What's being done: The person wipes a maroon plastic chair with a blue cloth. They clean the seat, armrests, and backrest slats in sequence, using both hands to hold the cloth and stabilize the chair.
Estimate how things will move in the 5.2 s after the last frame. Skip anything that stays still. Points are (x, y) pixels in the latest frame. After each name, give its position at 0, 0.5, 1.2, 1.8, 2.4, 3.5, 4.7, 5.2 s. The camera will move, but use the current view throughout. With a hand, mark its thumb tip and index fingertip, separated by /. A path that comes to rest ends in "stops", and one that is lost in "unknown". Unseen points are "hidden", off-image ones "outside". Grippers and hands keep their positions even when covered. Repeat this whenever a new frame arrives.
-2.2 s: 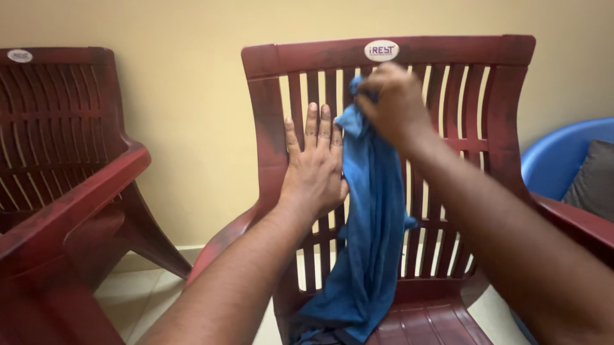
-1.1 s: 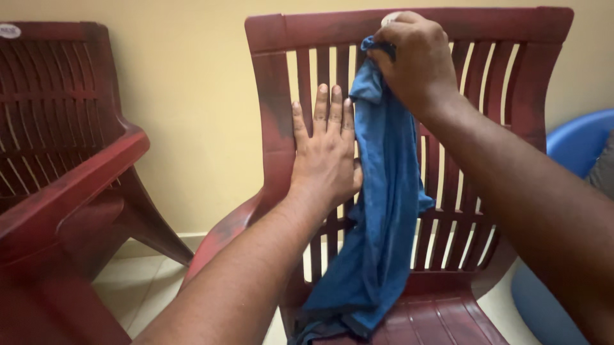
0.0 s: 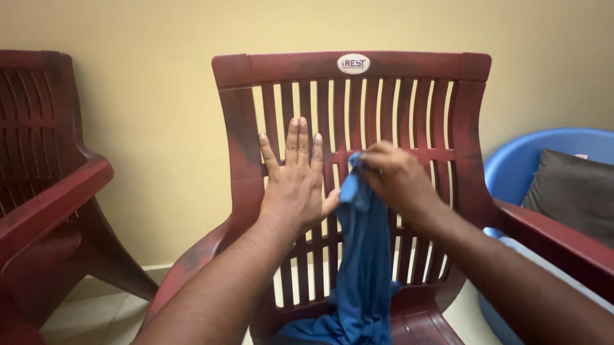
blue cloth: (365, 259) (364, 219) (359, 216) (358, 227) (363, 257) (365, 233) (371, 220) (368, 215)
left hand: (338, 191)/(315, 135) (338, 189)/(317, 133) (331, 227)/(319, 135) (331, 228)/(318, 134) (331, 228)/(325, 135) (328, 227)/(335, 140) stops
right hand: (359, 167)/(356, 157) (362, 96)/(361, 90) (348, 93)/(348, 88) (346, 98)/(347, 94) (355, 156)/(353, 152) (363, 117)/(364, 113) (378, 97)/(380, 88) (377, 82)/(380, 76)

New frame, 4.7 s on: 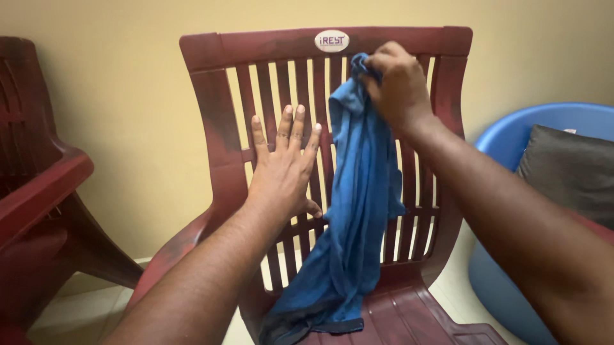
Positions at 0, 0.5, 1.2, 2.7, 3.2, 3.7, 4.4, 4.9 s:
blue cloth: (359, 206) (356, 201) (380, 272) (392, 233) (381, 217) (383, 193) (398, 209) (405, 232)
left hand: (315, 219)/(317, 125) (316, 217)/(317, 124) (316, 217)/(320, 124) (345, 103)/(336, 32) (347, 102)/(339, 30) (346, 102)/(337, 35) (343, 106)/(334, 32) (345, 104)/(337, 27)
right hand: (363, 77)/(366, 67) (362, 62)/(365, 55) (395, 165)/(386, 167) (379, 117)/(384, 111) (386, 82)/(384, 79) (393, 58)/(395, 50) (403, 84)/(404, 74) (401, 127)/(403, 117)

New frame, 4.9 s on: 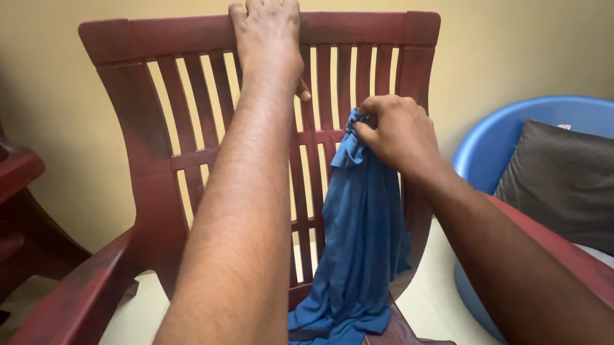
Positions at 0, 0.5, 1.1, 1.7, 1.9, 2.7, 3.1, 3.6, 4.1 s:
blue cloth: (361, 240) (356, 232) (366, 244) (364, 213) (367, 237) (369, 235) (373, 189) (379, 222) (387, 223)
left hand: (297, 95)/(280, 5) (290, 97)/(283, 11) (291, 87)/outside (323, 108)/(326, 6) (324, 109)/(326, 6) (323, 106)/outside (318, 102)/outside (317, 87)/outside (316, 68)/outside
right hand: (357, 122)/(360, 110) (354, 118)/(355, 104) (380, 122)/(380, 110) (368, 87)/(365, 79) (370, 130)/(367, 121) (372, 128)/(371, 114) (393, 54)/(400, 46) (390, 97)/(395, 88) (412, 102)/(406, 99)

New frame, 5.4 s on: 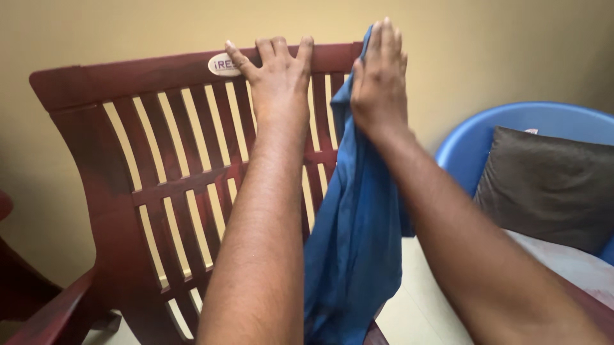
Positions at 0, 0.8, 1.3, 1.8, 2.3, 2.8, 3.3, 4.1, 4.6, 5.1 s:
blue cloth: (359, 211) (354, 289) (359, 280) (328, 330) (317, 339) (301, 331) (313, 335) (328, 328) (327, 328) (419, 257)
left hand: (279, 99)/(303, 31) (281, 116)/(300, 28) (287, 127)/(304, 32) (247, 205)/(253, 124) outside/(101, 250) (101, 313)/(104, 248) (187, 342)/(114, 334) outside outside outside
right hand: (357, 68)/(380, 27) (328, 181)/(369, 144) (337, 192)/(370, 149) (386, 279)/(382, 236) (390, 281)/(382, 255) (386, 290)/(375, 279) (370, 280)/(367, 266) (390, 259)/(386, 245) (395, 255)/(392, 227) (579, 101)/(583, 100)

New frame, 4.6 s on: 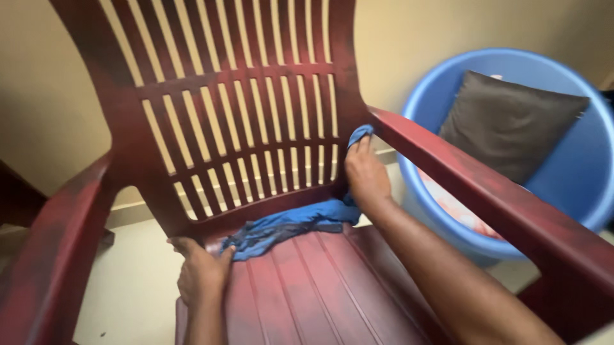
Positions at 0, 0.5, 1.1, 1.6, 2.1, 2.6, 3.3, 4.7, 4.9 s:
blue cloth: (305, 218) (376, 140) (391, 222) (373, 213) (369, 211) (369, 210) (365, 203) (410, 227) (401, 231)
left hand: (232, 249)/(164, 239) (291, 254)/(302, 238) (356, 268)/(363, 269) (350, 261)/(316, 225) (356, 252)/(312, 224) (342, 243)/(301, 215) (337, 231)/(299, 210) (341, 231)/(299, 210) (342, 231)/(298, 211)
right hand: (362, 161)/(360, 139) outside (386, 150)/(395, 119) (388, 137)/(388, 109) (364, 128)/(366, 98) (396, 145)/(390, 108) (392, 142)/(390, 107) (463, 188)/(487, 165) (425, 162)/(449, 141)

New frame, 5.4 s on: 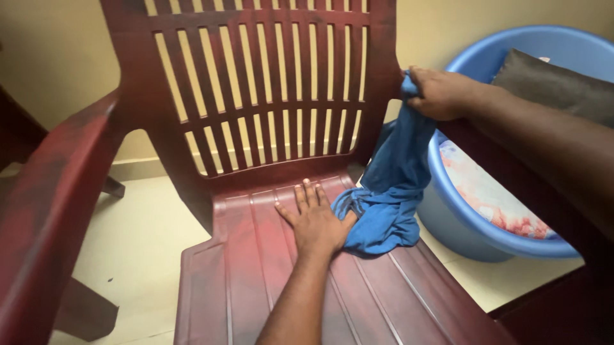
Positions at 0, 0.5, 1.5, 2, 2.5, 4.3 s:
blue cloth: (393, 187) (440, 220) (466, 238) (423, 254) (597, 325) (376, 327)
left hand: (359, 209)/(314, 185) (354, 211)/(315, 185) (336, 197)/(317, 174) outside/(595, 120) outside/(602, 178) unknown
right hand: (412, 102)/(413, 76) (528, 184)/(530, 138) (556, 239)/(553, 162) (594, 210)/(564, 179) outside (508, 230)/(505, 224)

